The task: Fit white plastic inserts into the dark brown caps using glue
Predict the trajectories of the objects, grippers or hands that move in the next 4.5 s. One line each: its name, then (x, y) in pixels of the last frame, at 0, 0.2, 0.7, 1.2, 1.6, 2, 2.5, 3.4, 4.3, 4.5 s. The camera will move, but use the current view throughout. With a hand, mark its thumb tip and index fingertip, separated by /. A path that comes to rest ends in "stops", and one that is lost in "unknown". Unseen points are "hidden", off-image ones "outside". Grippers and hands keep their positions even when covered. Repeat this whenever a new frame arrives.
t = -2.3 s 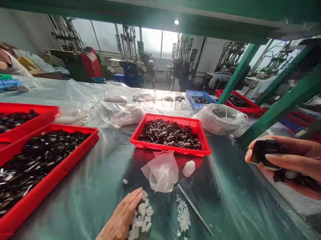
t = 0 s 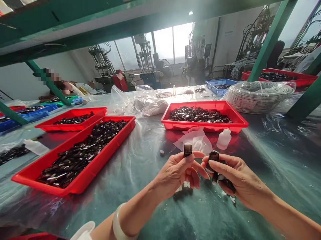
bunch of dark brown caps with white inserts: (221, 173) (220, 175) (230, 191) (235, 199) (228, 194) (226, 185) (224, 178) (226, 178) stops
dark brown cap with white insert: (188, 151) (188, 152) (200, 168) (202, 174) (191, 158) (188, 156) (191, 158) (193, 163) (194, 162) (193, 160)
left hand: (193, 154)/(205, 155) (195, 155)/(206, 155) (209, 172)/(218, 165) (212, 177)/(220, 175) (202, 162)/(204, 170) (197, 159)/(196, 170) (204, 162)/(207, 170) (207, 168)/(216, 171) (206, 166)/(215, 175) (206, 166)/(215, 175)
right hand: (207, 162)/(200, 163) (207, 163)/(199, 163) (212, 170)/(217, 188) (213, 166)/(225, 205) (209, 163)/(214, 193) (210, 167)/(205, 175) (211, 157)/(207, 167) (212, 160)/(212, 171) stops

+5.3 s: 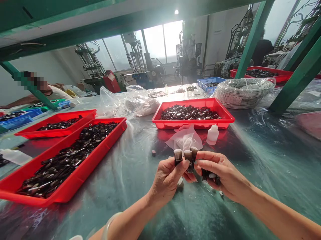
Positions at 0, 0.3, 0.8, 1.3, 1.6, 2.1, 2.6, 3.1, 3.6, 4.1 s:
bunch of dark brown caps with white inserts: (211, 176) (211, 172) (212, 172) (212, 172) (213, 172) (216, 172) (211, 176) (214, 177) (213, 177) (211, 174)
dark brown cap with white insert: (178, 157) (178, 157) (182, 160) (182, 158) (183, 159) (183, 164) (172, 155) (169, 151) (175, 154) (177, 156)
left hand: (190, 160)/(198, 167) (189, 160)/(197, 167) (195, 164)/(203, 165) (193, 163)/(204, 169) (193, 164)/(204, 173) (196, 169)/(207, 172) (181, 157)/(191, 157) (179, 154)/(188, 155) (187, 156)/(193, 158) (188, 159)/(196, 157)
right hand: (195, 160)/(191, 162) (200, 161)/(194, 159) (203, 163)/(201, 163) (203, 164)/(200, 161) (204, 162)/(197, 155) (203, 159)/(195, 147) (191, 166)/(189, 165) (196, 159)/(194, 158) (196, 157)/(195, 162) (190, 167)/(196, 174)

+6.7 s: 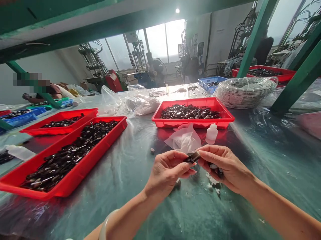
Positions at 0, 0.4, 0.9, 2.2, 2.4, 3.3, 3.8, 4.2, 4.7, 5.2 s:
bunch of dark brown caps with white inserts: (216, 169) (218, 170) (216, 173) (219, 174) (216, 176) (211, 186) (207, 172) (202, 172) (197, 162) (190, 156)
dark brown cap with white insert: (192, 158) (189, 156) (187, 154) (170, 162) (167, 161) (169, 163) (188, 177) (190, 178) (171, 165) (169, 164)
left hand: (196, 163)/(191, 160) (198, 163)/(195, 160) (195, 160)/(192, 152) (188, 155)/(189, 160) (185, 152)/(188, 156) (190, 157)/(191, 164) (211, 182)/(199, 185) (208, 179)/(200, 187) (197, 168)/(194, 166) (194, 159)/(192, 156)
right hand: (199, 151)/(197, 158) (203, 146)/(195, 153) (201, 144)/(193, 149) (197, 153)/(191, 159) (194, 163)/(190, 170) (190, 163)/(185, 168) (199, 149)/(195, 158) (196, 152)/(194, 158) (198, 155)/(196, 156) (192, 164)/(189, 161)

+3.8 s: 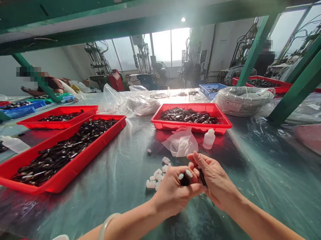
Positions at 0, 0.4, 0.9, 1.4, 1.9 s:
bunch of dark brown caps with white inserts: (202, 176) (197, 176) (192, 165) (186, 159) (186, 159)
dark brown cap with white insert: (183, 179) (184, 181) (166, 166) stops
left hand: (206, 186)/(193, 188) (203, 183)/(194, 191) (192, 171)/(189, 169) (189, 162)/(188, 159) (189, 162)/(190, 163)
right hand: (196, 152)/(190, 161) (192, 155)/(190, 161) (193, 158)/(192, 159) (187, 167)/(185, 164) (186, 168)/(184, 165)

